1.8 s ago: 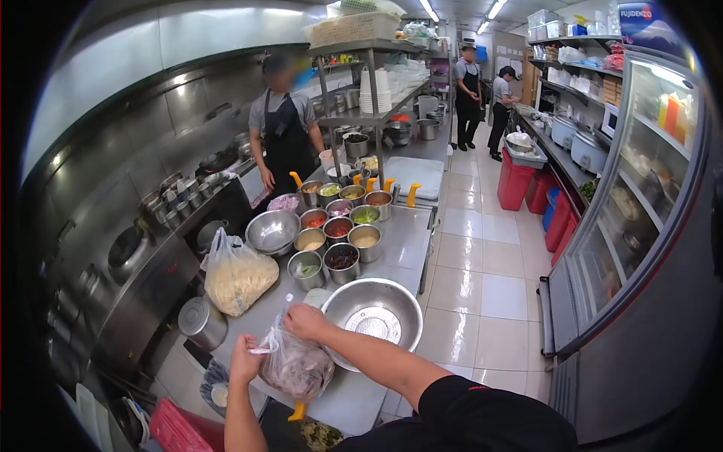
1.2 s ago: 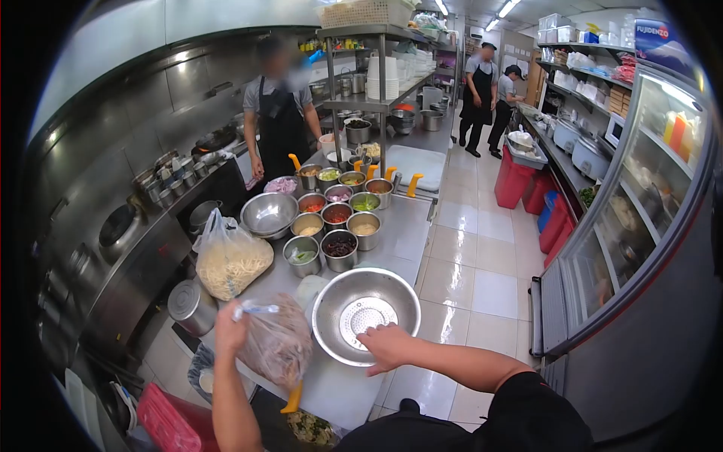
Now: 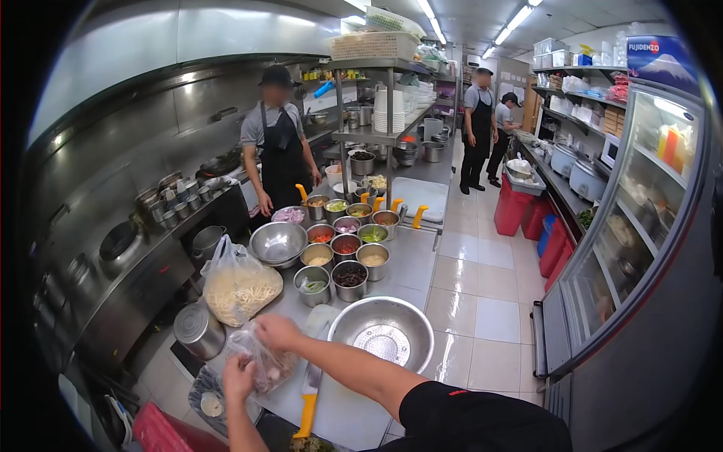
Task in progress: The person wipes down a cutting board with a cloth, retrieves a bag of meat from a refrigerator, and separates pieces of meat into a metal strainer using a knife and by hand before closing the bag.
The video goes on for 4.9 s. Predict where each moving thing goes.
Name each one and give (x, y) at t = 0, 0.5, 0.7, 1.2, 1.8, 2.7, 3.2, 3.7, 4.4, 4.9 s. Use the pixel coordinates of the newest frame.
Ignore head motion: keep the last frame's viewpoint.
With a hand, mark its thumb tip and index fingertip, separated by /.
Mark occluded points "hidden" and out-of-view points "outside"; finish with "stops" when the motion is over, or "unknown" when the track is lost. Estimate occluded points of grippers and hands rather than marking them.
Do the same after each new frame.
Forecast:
yellow-handled knife: (312, 386) (312, 386) (312, 386) (312, 386) (312, 386) (312, 386) (311, 398) (324, 400) (323, 398) (313, 423)
small strip of browned meat: hidden hidden hidden hidden hidden hidden hidden (284, 354) (371, 347) (365, 346)
left hand: (248, 360)/(239, 353) (224, 354)/(218, 343) (255, 350)/(251, 337) (257, 357)/(253, 354) (257, 373)/(253, 379) (266, 391)/(254, 391) (308, 419)/(293, 411) (324, 426)/(312, 404) (328, 421)/(310, 400) (312, 444)/(303, 434)
right hand: (257, 332)/(261, 329) (275, 315)/(284, 313) (264, 341)/(266, 330) (267, 327)/(270, 326) (273, 364)/(286, 360) (294, 341)/(291, 338) (293, 363)/(271, 340) (292, 357)/(279, 342) (356, 338)/(351, 316) (291, 364)/(273, 342)

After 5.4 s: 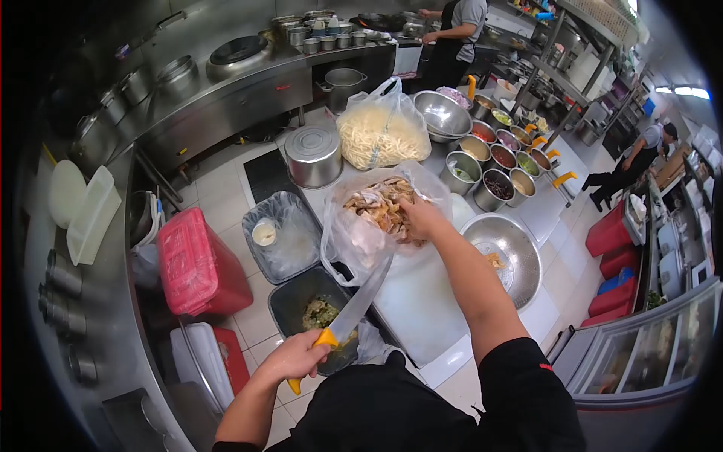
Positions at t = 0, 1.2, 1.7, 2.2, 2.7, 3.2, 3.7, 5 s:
yellow-handled knife: (343, 322) (371, 311) (362, 326) (357, 309) (363, 306) (362, 306) (380, 315) (375, 332)
clump of browned meat pieces: hidden hidden (419, 215) (453, 205) (481, 255) (482, 252) (484, 261) (484, 261)
small pale chunk of meat: hidden hidden hidden hidden hidden hidden (495, 242) (418, 302)
left hand: (327, 349)/(328, 349) (350, 341)/(352, 316) (342, 363)/(341, 337) (345, 341)/(341, 317) (341, 342)/(337, 316) (342, 342)/(336, 321) (352, 342)/(351, 325) (345, 356)/(335, 349)
right hand: (408, 232)/(401, 202) (435, 236)/(436, 227) (430, 229)/(427, 212) (462, 202)/(464, 195) (504, 251)/(505, 247) (482, 265)/(486, 250) (495, 249)/(503, 237) (421, 312)/(427, 305)

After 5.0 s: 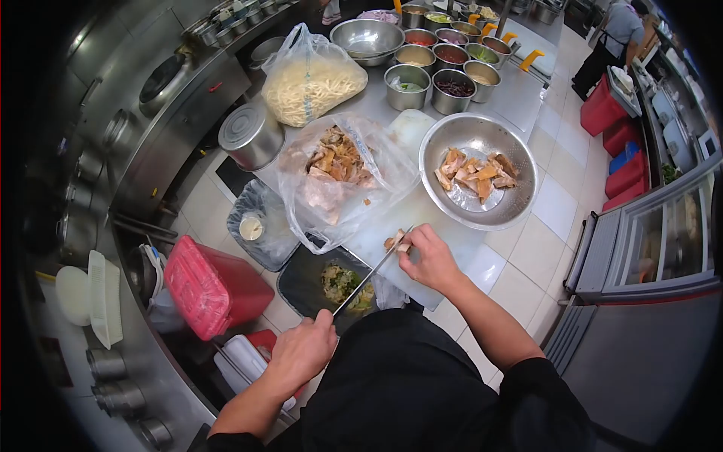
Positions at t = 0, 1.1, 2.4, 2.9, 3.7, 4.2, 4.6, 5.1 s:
yellow-handled knife: (352, 295) (360, 281) (324, 322) (319, 305) (324, 272) (343, 280) (355, 294) (362, 280)
large handful of meat pieces: hidden hidden (342, 161) (335, 161) (368, 150) (473, 165) stops
left hand: (333, 330)/(321, 326) (341, 312)/(356, 283) (312, 349)/(313, 342) (317, 337)/(321, 332) (321, 307)/(323, 297) (336, 318)/(336, 306) (350, 323)/(343, 306) (354, 311)/(346, 294)
right hand: (406, 253)/(408, 244) (412, 247)/(404, 237) (347, 187)/(346, 160) (325, 171)/(342, 132) (373, 128)/(371, 124) (485, 133)/(495, 120) (463, 209)/(465, 197) (465, 187)/(471, 180)

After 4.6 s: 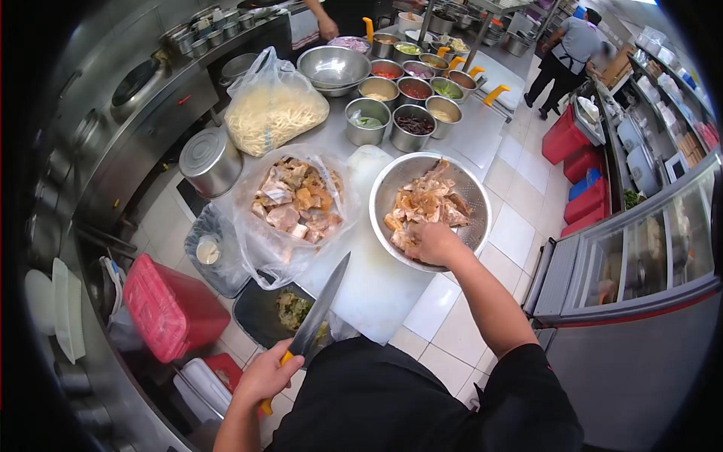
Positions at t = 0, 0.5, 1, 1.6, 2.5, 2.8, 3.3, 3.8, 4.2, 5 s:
yellow-handled knife: (307, 331) (314, 316) (310, 320) (301, 324) (307, 317) (319, 298) (310, 292) (317, 322) (331, 324) (320, 337)
long pale piece of meat: hidden (419, 222) (425, 225) (355, 264) (340, 274) (342, 270) (357, 281) (347, 273) (406, 214) hidden
left hand: (303, 360)/(296, 342) (307, 347)/(298, 330) (300, 348)/(294, 335) (289, 352)/(286, 343) (291, 350)/(281, 347) (301, 326)/(293, 324) (287, 322)/(285, 310) (317, 338)/(318, 339) (323, 350)/(321, 353) (311, 362)/(310, 366)
right hand: (414, 250)/(416, 237) (416, 228)/(423, 221) (425, 228)/(428, 227) (375, 263)/(379, 264) (353, 284)/(356, 276) (355, 284)/(355, 276) (363, 303)/(376, 276) (338, 276)/(344, 261) (392, 217)/(397, 201) (315, 239)/(305, 203)

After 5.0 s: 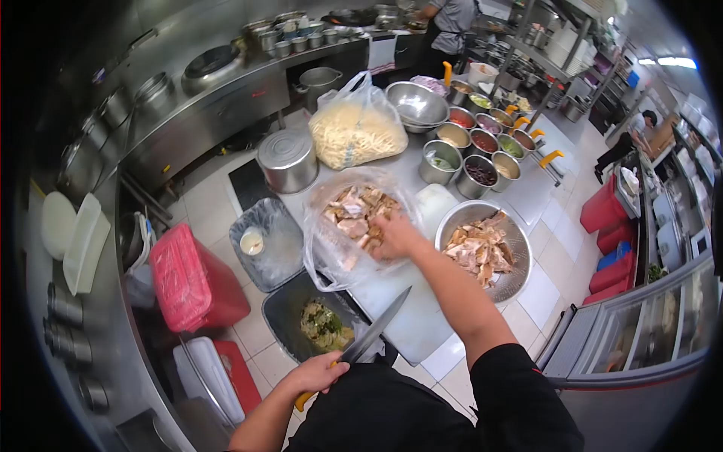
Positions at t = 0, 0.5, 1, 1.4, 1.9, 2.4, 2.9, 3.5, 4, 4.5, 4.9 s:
clear plastic bag of meat: (356, 221) (356, 221) (356, 221) (356, 221) (356, 221) (356, 221) (356, 221) (363, 211) (364, 214) (357, 204) (346, 215)
yellow-handled knife: (359, 346) (361, 338) (364, 334) (364, 330) (371, 317) (379, 304) (399, 293) stops
handful of browned meat pieces: (376, 235) (404, 223) (473, 251) (479, 250) hidden hidden hidden hidden hidden hidden hidden
left hand: (349, 365)/(343, 369) (354, 359)/(348, 362) (358, 356)/(352, 350) (351, 364)/(355, 338) unknown
right hand: (378, 256)/(376, 222) (409, 228)/(410, 209) (472, 242)/(472, 227) (396, 234)/(399, 229) unknown

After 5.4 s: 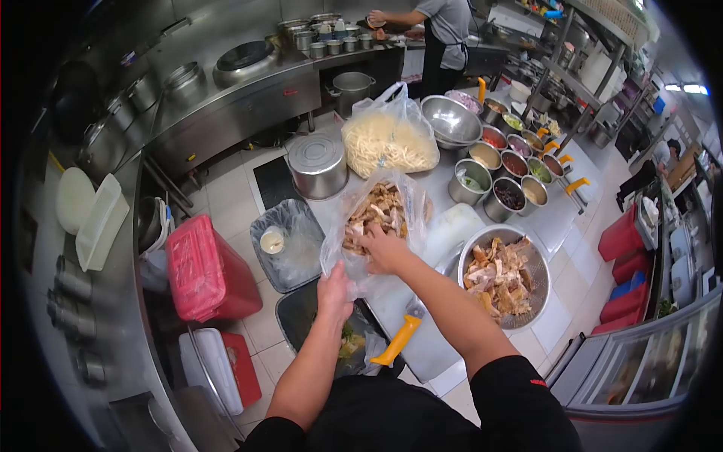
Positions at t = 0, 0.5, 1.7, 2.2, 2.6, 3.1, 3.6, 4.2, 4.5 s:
clear plastic bag of meat: (376, 223) (379, 222) (379, 223) (376, 222) (379, 223) (383, 226) (393, 228) (387, 226) (382, 223)
thin piece of meat: hidden (383, 223) (507, 239) hidden hidden hidden hidden hidden hidden
small browned piece of meat: hidden hidden hidden hidden hidden hidden (389, 215) (499, 223) (500, 259)
left hand: (343, 260)/(346, 258) (352, 266)/(353, 265) (356, 256)/(358, 259) (371, 277)/(371, 278) (379, 290)/(375, 290) (374, 293)/(372, 292) (373, 287)/(368, 287) (378, 275)/(374, 277) (377, 272)/(375, 274)
right hand: (371, 267)/(360, 237) (375, 240)/(372, 230) (491, 267)/(495, 255) (394, 225)/(392, 219) (375, 262)/(373, 247) (387, 253)/(385, 245) (385, 233)/(385, 222) (482, 237)/(486, 224) (496, 270)/(503, 248)

